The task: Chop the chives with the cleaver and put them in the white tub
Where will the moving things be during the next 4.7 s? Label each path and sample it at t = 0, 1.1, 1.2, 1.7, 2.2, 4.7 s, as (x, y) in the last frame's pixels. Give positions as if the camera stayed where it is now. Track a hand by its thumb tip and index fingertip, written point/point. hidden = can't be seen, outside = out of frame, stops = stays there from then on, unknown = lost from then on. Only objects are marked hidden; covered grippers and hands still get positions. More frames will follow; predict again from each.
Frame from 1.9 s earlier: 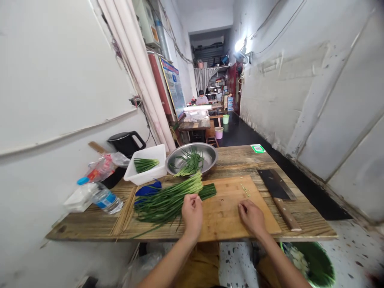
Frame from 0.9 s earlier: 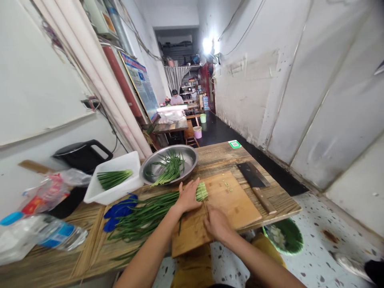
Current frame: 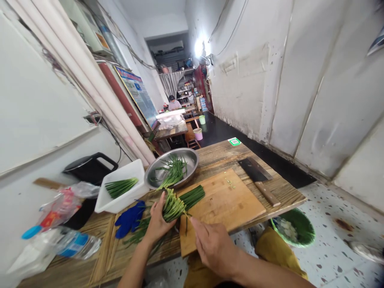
cleaver with wooden handle: (257, 176) (257, 176) (257, 176) (252, 170) (231, 182) hidden
skewered bunch of chives: (164, 212) (188, 203) (187, 204) (185, 211) (181, 214) (182, 211)
left hand: (174, 215)/(164, 193) (221, 196)/(216, 181) (224, 193)/(219, 180) (227, 190)/(222, 182) (226, 190)/(222, 182) (205, 208)/(196, 191)
right hand: (199, 235)/(189, 217) (235, 203)/(234, 203) (236, 199)/(238, 202) (260, 184)/(261, 177) (245, 193)/(247, 193) unknown

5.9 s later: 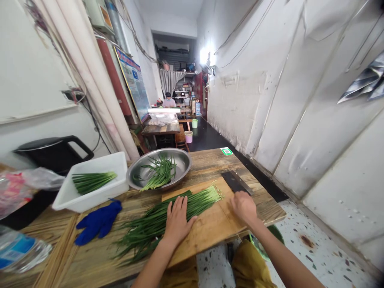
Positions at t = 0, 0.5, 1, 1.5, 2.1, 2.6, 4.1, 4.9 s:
cleaver with wooden handle: (237, 186) (239, 189) (239, 189) (237, 185) (236, 178) (204, 206) (231, 200) (213, 208)
skewered bunch of chives: (168, 216) (170, 217) (177, 215) (178, 214) (177, 217) (174, 218) (180, 216) (190, 214)
left hand: (193, 215)/(186, 198) (194, 214)/(188, 197) (202, 212)/(197, 196) (204, 212)/(199, 198) (203, 213)/(197, 199) (201, 212)/(196, 199) (201, 212)/(197, 198) (180, 200)/(180, 193)
right hand: (232, 198)/(236, 201) (224, 206)/(225, 208) (231, 205)/(231, 208) (244, 198)/(245, 193) (242, 192)/(243, 190) (219, 223)/(218, 216) (240, 224)/(235, 216) (226, 225)/(224, 218)

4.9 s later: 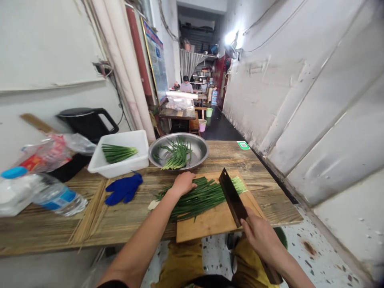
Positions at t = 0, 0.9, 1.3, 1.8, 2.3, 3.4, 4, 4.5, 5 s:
cleaver with wooden handle: (233, 198) (238, 197) (240, 199) (238, 200) (243, 197) (233, 198) (237, 193) (244, 196) (247, 201)
skewered bunch of chives: (201, 200) (201, 200) (201, 200) (201, 200) (206, 197) (201, 200) (202, 200) (201, 202) (211, 205)
left hand: (196, 184)/(196, 177) (205, 184)/(209, 181) (214, 185)/(209, 183) (209, 178)/(206, 180) (226, 201)/(221, 181) (220, 202)/(214, 186) (220, 202)/(213, 186) (222, 203)/(217, 195) (216, 184)/(215, 187)
right hand: (244, 218)/(241, 210) (248, 218)/(245, 213) (249, 220)/(246, 215) (248, 222)/(244, 217) (253, 219)/(248, 211) (245, 218)/(240, 213) (248, 212)/(245, 208) (255, 216)/(250, 209) (259, 222)/(253, 215)

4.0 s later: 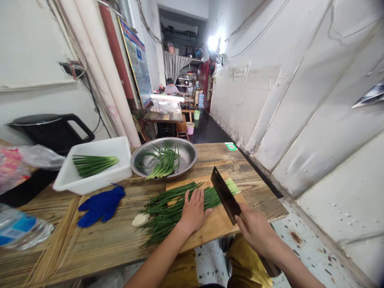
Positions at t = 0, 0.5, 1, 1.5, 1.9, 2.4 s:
cleaver with wooden handle: (226, 197) (233, 199) (236, 203) stops
skewered bunch of chives: (192, 207) (191, 210) (202, 211) stops
left hand: (211, 207)/(203, 191) (213, 209)/(207, 200) (206, 189)/(204, 192) unknown
right hand: (238, 215)/(235, 211) (245, 218)/(240, 211) (249, 223)/(243, 216) stops

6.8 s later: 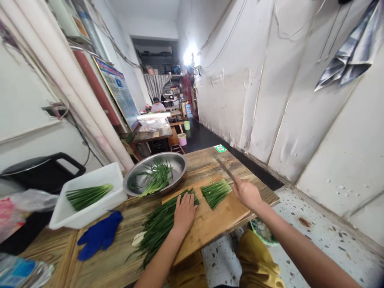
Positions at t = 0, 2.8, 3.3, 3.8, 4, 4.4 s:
skewered bunch of chives: (215, 193) (61, 185) (77, 183) (52, 174) (65, 176) (49, 192)
left hand: (196, 206)/(194, 196) (43, 194)/(51, 188) (62, 186)/(61, 184) (40, 183)/(40, 181) (53, 187)/(52, 183) (44, 206)/(48, 200)

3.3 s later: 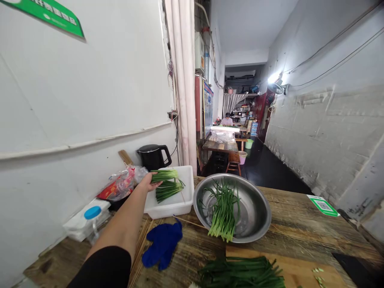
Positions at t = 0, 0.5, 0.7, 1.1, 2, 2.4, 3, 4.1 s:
skewered bunch of chives: (164, 175) (157, 163) (162, 170) (151, 182) (153, 171) (166, 184) (167, 187) (167, 187)
left hand: (157, 174)/(157, 173) (149, 169)/(150, 167) (154, 177)/(155, 174) (144, 192)/(148, 188) (165, 267)/(167, 285) (173, 271)/(176, 282) (168, 270)/(171, 285) (217, 230)/(220, 226)

